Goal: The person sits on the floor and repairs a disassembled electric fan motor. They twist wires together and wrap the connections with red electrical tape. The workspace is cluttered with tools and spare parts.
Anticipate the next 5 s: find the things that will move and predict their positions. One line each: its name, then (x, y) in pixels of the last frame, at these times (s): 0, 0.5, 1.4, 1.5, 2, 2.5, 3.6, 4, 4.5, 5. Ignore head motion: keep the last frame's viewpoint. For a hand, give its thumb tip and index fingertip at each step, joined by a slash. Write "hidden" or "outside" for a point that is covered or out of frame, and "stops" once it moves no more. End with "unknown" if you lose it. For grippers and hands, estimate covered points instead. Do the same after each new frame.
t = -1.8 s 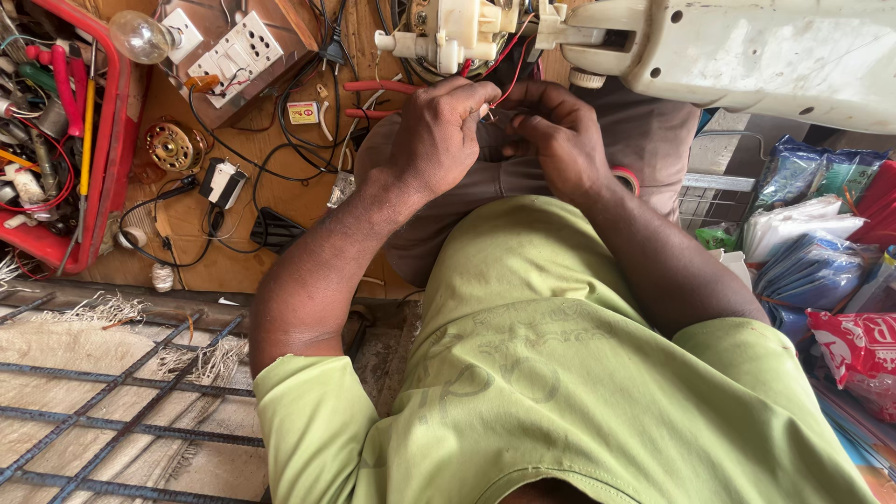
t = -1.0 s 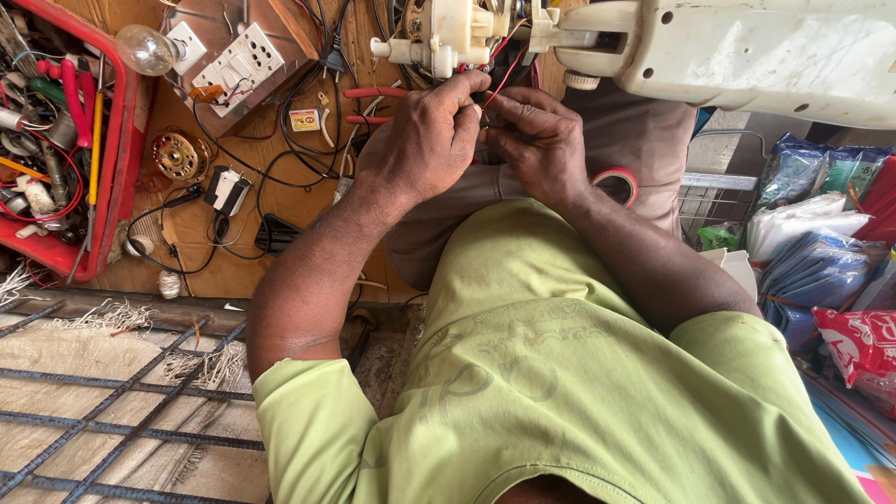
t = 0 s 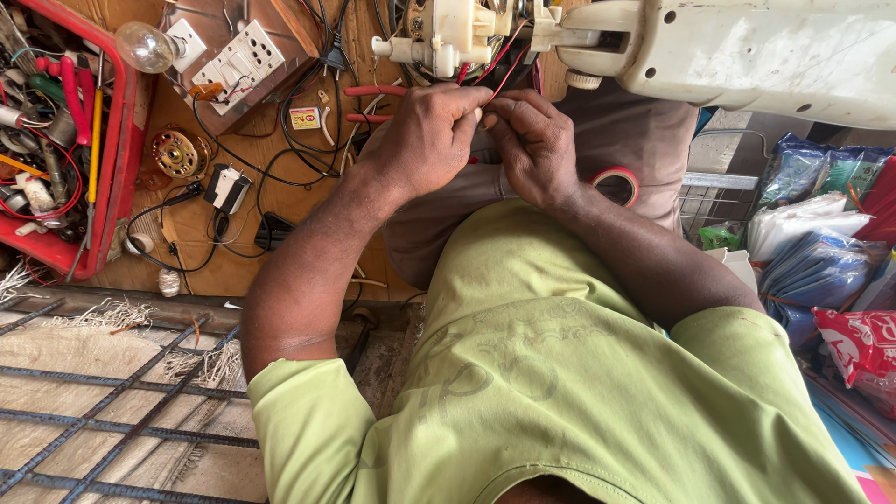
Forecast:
red fan motor wires: (497, 88) (499, 86) (495, 98) (495, 98) (497, 101) (491, 98) (482, 98) (482, 91) (474, 76) (485, 82)
left hand: (476, 106)/(493, 88) (472, 110)/(488, 90) (474, 116)/(486, 101) (474, 116)/(486, 101) (472, 120)/(484, 112) (470, 117)/(483, 99) (456, 125)/(485, 92) (467, 112)/(474, 101) (462, 96)/(465, 93) (466, 99)/(471, 95)
right hand: (490, 119)/(489, 109) (489, 115)/(496, 116) (477, 137)/(482, 114) (482, 132)/(485, 114) (492, 124)/(485, 131) (483, 138)/(487, 118) (468, 119)/(462, 128) (466, 121)/(469, 125) (464, 132)/(477, 112) (482, 126)/(490, 111)

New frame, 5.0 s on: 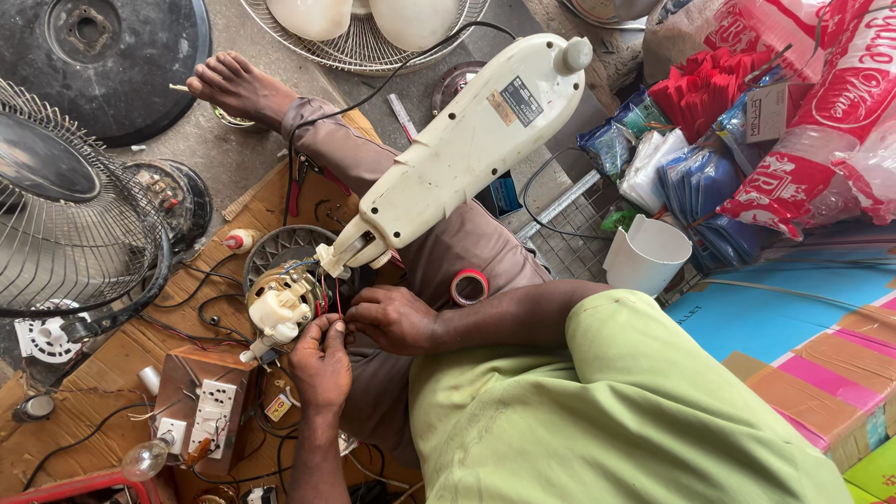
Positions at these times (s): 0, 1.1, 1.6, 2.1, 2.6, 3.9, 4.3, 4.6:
left hand: (339, 321)/(342, 315) (350, 325)/(345, 313) (351, 327)/(349, 315) (352, 326)/(347, 317) (357, 323)/(351, 313) (338, 334)/(329, 323) (334, 330)/(324, 319) (332, 339)/(322, 330)
right hand: (355, 330)/(351, 318) (361, 320)/(366, 319) (361, 332)/(353, 321) (374, 324)/(381, 320) (372, 318)/(369, 312) (354, 320)/(360, 321) (357, 307)/(368, 312) (359, 301)/(377, 313)

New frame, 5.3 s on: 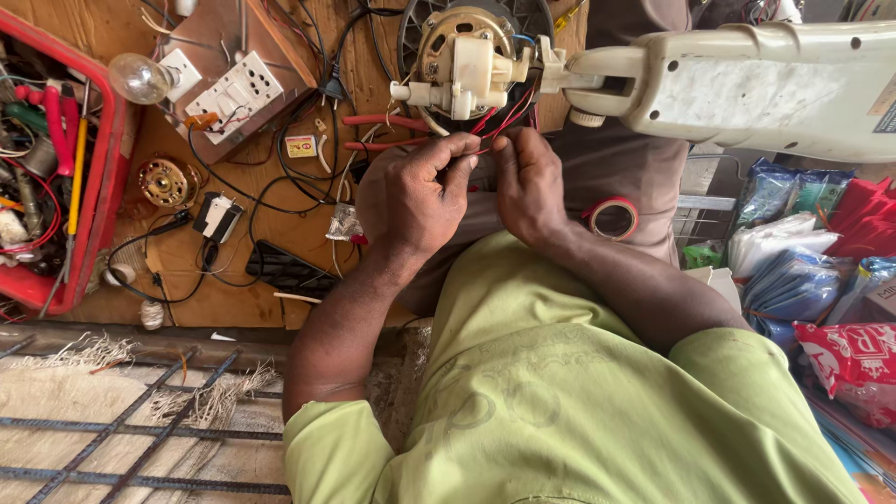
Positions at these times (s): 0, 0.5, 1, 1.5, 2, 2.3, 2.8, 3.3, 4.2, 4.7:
red electrical tape roll: (612, 218) (612, 218) (612, 218) (612, 218) (612, 218) (612, 218) (612, 220) (613, 221) (504, 162) (483, 154)
left hand: (472, 157)/(472, 138) (467, 156)/(466, 139) (468, 158)/(466, 137) (468, 158)/(473, 138) (471, 182)/(474, 109) (467, 157)/(472, 134) (450, 144)/(472, 129) (470, 146)/(489, 134) (470, 145)/(473, 125) (471, 147)/(476, 113)
right hand: (497, 141)/(502, 149) (507, 131)/(502, 155) (493, 152)/(483, 139) (492, 145)/(487, 130) (485, 142)/(478, 136) (497, 145)/(491, 141) (498, 150)/(497, 140) (621, 240)/(607, 226) (518, 181)/(508, 166) (492, 180)/(482, 160)

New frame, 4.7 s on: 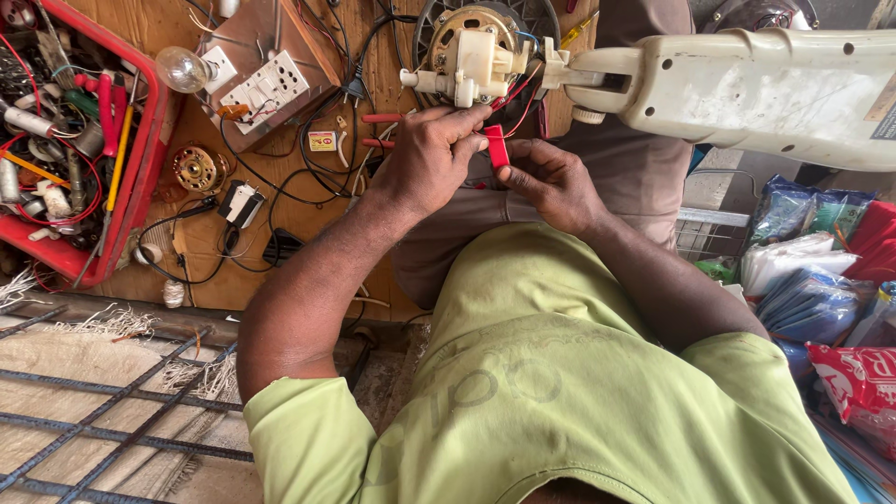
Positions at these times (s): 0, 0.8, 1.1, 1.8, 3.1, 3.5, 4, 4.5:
red electrical tape roll: (497, 148) (493, 151) (486, 160) (512, 130) (498, 122) (485, 157) (478, 167) (503, 144)
red fan motor wires: (514, 120) (512, 119) (509, 119) (519, 102) (525, 97) (505, 131) (488, 131) (490, 112)
left hand: (485, 138)/(491, 105) (478, 131)/(489, 118) (474, 133)/(484, 119) (472, 157)/(483, 140) (488, 135)/(477, 136) (495, 143)/(480, 139) (468, 143)/(466, 142) (461, 148)/(471, 140)
right hand: (505, 174)/(497, 155) (501, 179)/(497, 164) (493, 189)/(484, 173) (593, 122)/(568, 110) (505, 149)/(498, 131) (490, 176)/(490, 156) (487, 185)/(485, 178) (573, 129)/(547, 113)

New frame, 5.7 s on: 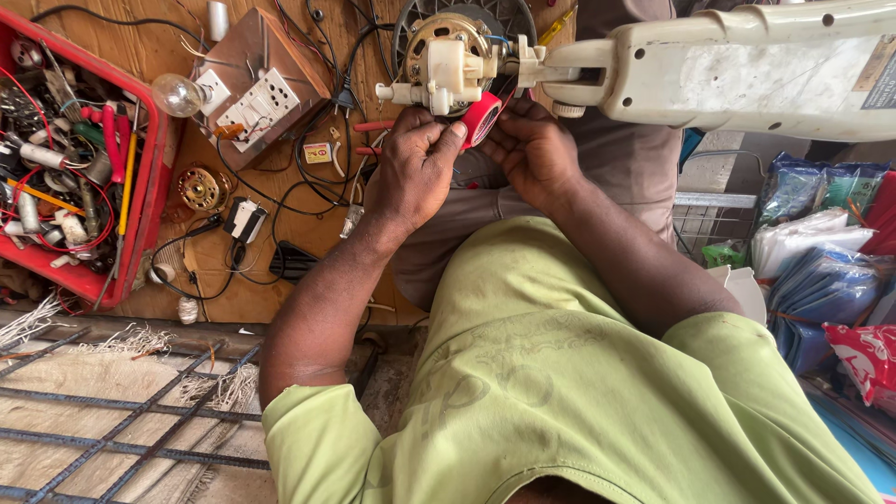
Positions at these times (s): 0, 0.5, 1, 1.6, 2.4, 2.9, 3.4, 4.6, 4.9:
red electrical tape roll: (480, 119) (486, 142) (482, 169) (496, 122) (491, 126) (500, 132) (490, 128) (499, 138) (506, 150)
red fan motor wires: (501, 102) (487, 118) (479, 128) (468, 114) (471, 114) (477, 125) (499, 128) (469, 118) (489, 119)
left hand: (462, 130)/(455, 148) (467, 131)/(453, 147) (466, 149)/(463, 144) (471, 155)/(470, 138) (476, 153)/(466, 154) (474, 148)/(465, 160) (469, 130)/(455, 154) (468, 158)/(472, 142) (479, 143)/(472, 143)
right hand: (508, 114)/(501, 96) (496, 138)/(506, 123) (483, 195)/(491, 183) (538, 149)/(496, 111) (516, 121)/(496, 94) (517, 120)/(507, 105) (511, 147)/(516, 122) (564, 128)/(545, 106) (530, 138)/(520, 115)

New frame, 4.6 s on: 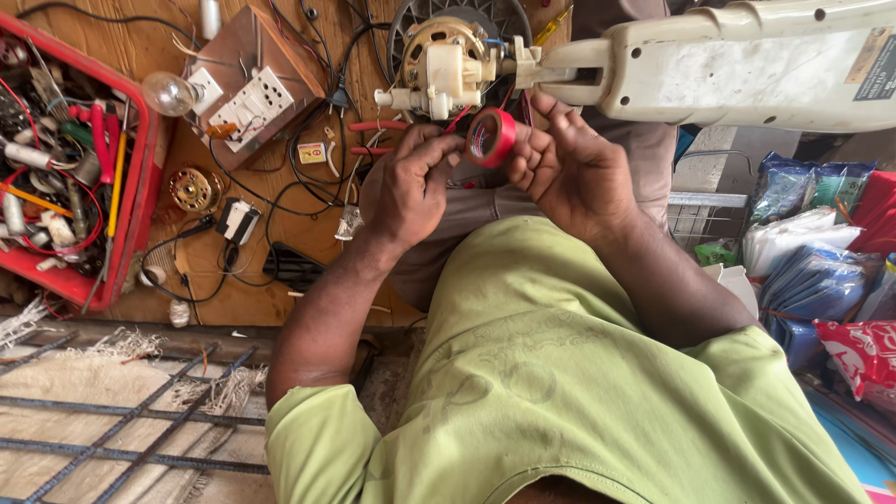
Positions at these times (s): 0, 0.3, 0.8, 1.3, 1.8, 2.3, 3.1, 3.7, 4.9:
red electrical tape roll: (491, 137) (499, 149) (468, 175) (480, 146) (480, 121) (484, 125) (490, 158) (485, 173) (485, 140)
red fan motor wires: (462, 118) (481, 118) (478, 133) (461, 120) (493, 121) (498, 123) (486, 124) (482, 130) (462, 134)
left hand: (461, 158)/(465, 142) (472, 143)/(465, 143) (452, 168)/(460, 160) (469, 171)/(462, 150) (474, 139)/(463, 152) (468, 133)/(459, 156) (472, 147)/(462, 145) (460, 157)/(465, 144) (471, 163)/(466, 157)
right hand: (556, 126)/(536, 105) (522, 137)/(512, 115) (485, 172)/(481, 153) (535, 157)/(519, 125) (504, 145)/(489, 104) (509, 143)/(510, 124) (497, 193)/(494, 172) (503, 193)/(502, 168) (512, 161)/(503, 140)

